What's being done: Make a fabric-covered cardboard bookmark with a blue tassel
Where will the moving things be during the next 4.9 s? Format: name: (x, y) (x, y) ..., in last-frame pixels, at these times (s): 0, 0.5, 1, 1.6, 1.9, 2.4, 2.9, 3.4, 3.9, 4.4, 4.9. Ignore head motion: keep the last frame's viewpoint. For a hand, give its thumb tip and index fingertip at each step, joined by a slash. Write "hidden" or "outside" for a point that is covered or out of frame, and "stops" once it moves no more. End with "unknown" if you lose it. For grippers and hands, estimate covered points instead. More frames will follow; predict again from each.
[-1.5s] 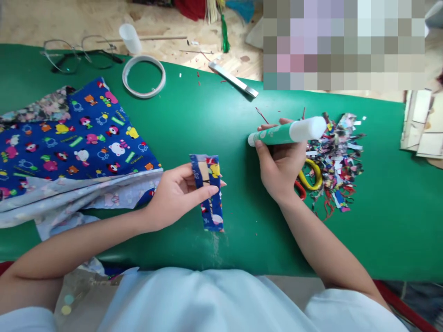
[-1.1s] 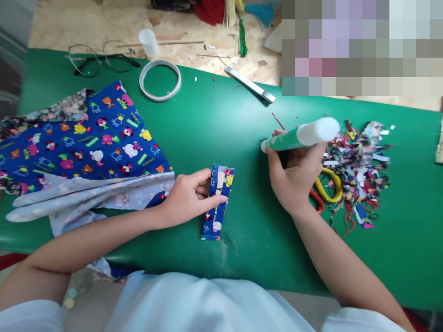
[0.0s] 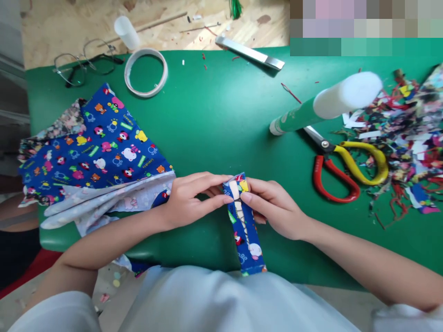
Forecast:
blue fabric-covered cardboard bookmark: (244, 224) (255, 223) (240, 217) (239, 215) (237, 216) (235, 216) (245, 219) (245, 223) (242, 221) (238, 215) (244, 216)
left hand: (233, 200)/(236, 181) (225, 188)/(236, 184) (230, 193)/(238, 182) (232, 194)/(232, 183) (230, 192)/(232, 184) (229, 191)/(233, 183) (222, 181)/(226, 181) (222, 180)/(219, 183) (219, 179)/(219, 180) (222, 181)/(218, 182) (223, 186)/(225, 186)
right hand: (238, 194)/(241, 204) (242, 194)/(246, 204) (250, 185)/(244, 184) (248, 181)/(249, 183) (248, 182)/(248, 183) (254, 182)/(246, 184) (243, 197)/(245, 177) (239, 201)/(239, 182) (236, 198)/(238, 180) (232, 198)/(233, 181) (237, 192)/(239, 175)

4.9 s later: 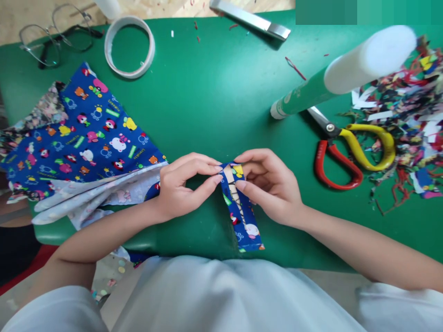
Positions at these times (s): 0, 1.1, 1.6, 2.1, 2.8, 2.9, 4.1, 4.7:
blue fabric-covered cardboard bookmark: (241, 207) (270, 221) (259, 218) (255, 215) (249, 214) (249, 216) (257, 224) (250, 222)
left hand: (219, 176)/(221, 176) (217, 202)/(222, 187) (226, 187)/(209, 207) (227, 185)/(213, 199) (226, 183)/(210, 199) (227, 183)/(211, 199) (222, 185)/(208, 198) (220, 180)/(203, 200)
right hand: (234, 181)/(236, 163) (246, 195)/(233, 175) (236, 195)/(231, 172) (233, 194)/(233, 172) (227, 204)/(241, 189) (226, 204)/(241, 190) (238, 197)/(237, 190) (243, 191)/(229, 183)

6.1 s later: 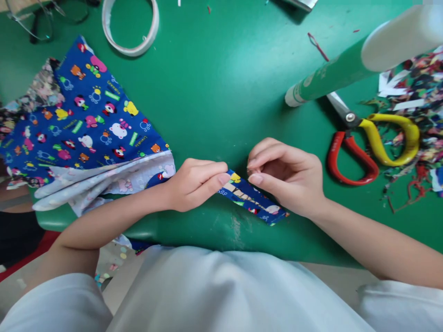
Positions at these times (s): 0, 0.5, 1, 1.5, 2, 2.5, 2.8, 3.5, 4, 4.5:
blue fabric-covered cardboard bookmark: (251, 197) (251, 199) (252, 201) (255, 207) (253, 202) (259, 217) (259, 217) (263, 222) (259, 214) (260, 205)
left hand: (230, 175)/(210, 191) (232, 176)/(210, 192) (230, 183)/(210, 193) (232, 184)/(211, 191) (230, 181)/(206, 192) (229, 181)/(209, 195) (231, 183)/(210, 194) (233, 185)/(213, 196) (232, 184)/(210, 195) (230, 180)/(204, 191)
right hand: (245, 178)/(250, 172) (260, 170)/(262, 174) (244, 175)/(250, 182) (241, 190)/(255, 201) (245, 183)/(267, 198) (241, 201)/(271, 209) (237, 201)/(262, 209) (238, 201)/(266, 209) (241, 206)/(264, 209) (245, 189)/(268, 201)

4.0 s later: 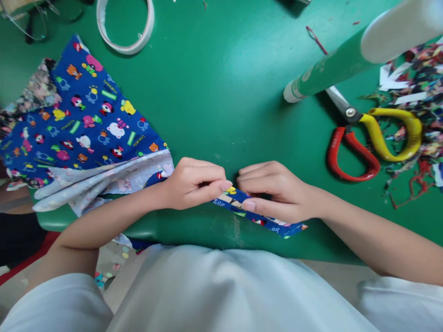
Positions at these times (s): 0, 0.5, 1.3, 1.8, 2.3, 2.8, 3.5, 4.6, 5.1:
blue fabric-covered cardboard bookmark: (258, 212) (259, 203) (263, 217) (266, 220) (261, 203) (244, 183) (232, 156) (220, 118) (219, 102)
left hand: (230, 181)/(209, 193) (228, 178)/(203, 189) (229, 178)/(209, 192) (234, 183)/(214, 192) (228, 176)/(210, 188) (210, 145)/(198, 169) (236, 177)/(220, 191) (238, 192)/(221, 197) (236, 182)/(214, 190)
right hand: (239, 204)/(264, 207) (244, 187)/(267, 198) (242, 203)/(273, 206) (240, 202)/(269, 209) (244, 188)/(262, 199) (250, 179)/(276, 193) (243, 172)/(257, 188) (241, 171)/(255, 189) (245, 169)/(247, 163)

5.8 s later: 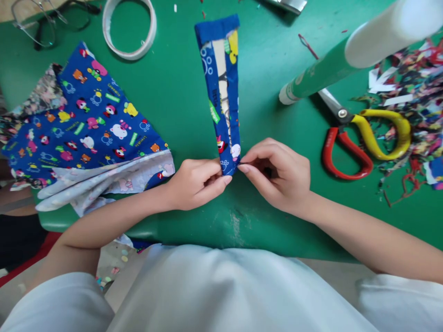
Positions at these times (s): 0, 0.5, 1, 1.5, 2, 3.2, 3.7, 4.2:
blue fabric-covered cardboard bookmark: (223, 98) (225, 93) (226, 95) (221, 93) (199, 93) (198, 99) (195, 85) (201, 88)
left hand: (231, 177)/(218, 186) (232, 176)/(217, 185) (233, 179)/(219, 187) (232, 175)/(217, 184) (227, 165)/(215, 179) (219, 142)/(214, 155) (221, 150)/(220, 160) (222, 159)/(222, 168)
right hand: (238, 165)/(241, 166) (239, 165)/(241, 168) (238, 166)/(238, 167) (240, 166)/(244, 170) (241, 170)/(247, 175) (240, 206)/(245, 210) (232, 220)/(238, 214) (239, 199)/(241, 203)

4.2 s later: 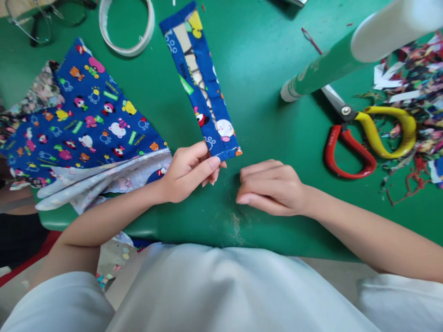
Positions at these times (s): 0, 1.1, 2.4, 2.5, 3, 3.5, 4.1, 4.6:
blue fabric-covered cardboard bookmark: (201, 85) (210, 149) (220, 154) (222, 154) (224, 153) (227, 165) (234, 168) (232, 150)
left hand: (222, 158)/(222, 167) (235, 222)/(226, 206) (188, 158)/(190, 138) (188, 157)/(189, 137) (189, 154)/(189, 141) (199, 188)/(203, 176) (212, 172)/(228, 148) (217, 143)/(227, 119)
right hand: (239, 199)/(242, 203) (244, 200)/(262, 203) (260, 168)/(268, 145) (260, 165)/(268, 146) (262, 162)/(266, 145) (274, 152)/(264, 131) (228, 207)/(241, 158) (245, 175)/(239, 150)

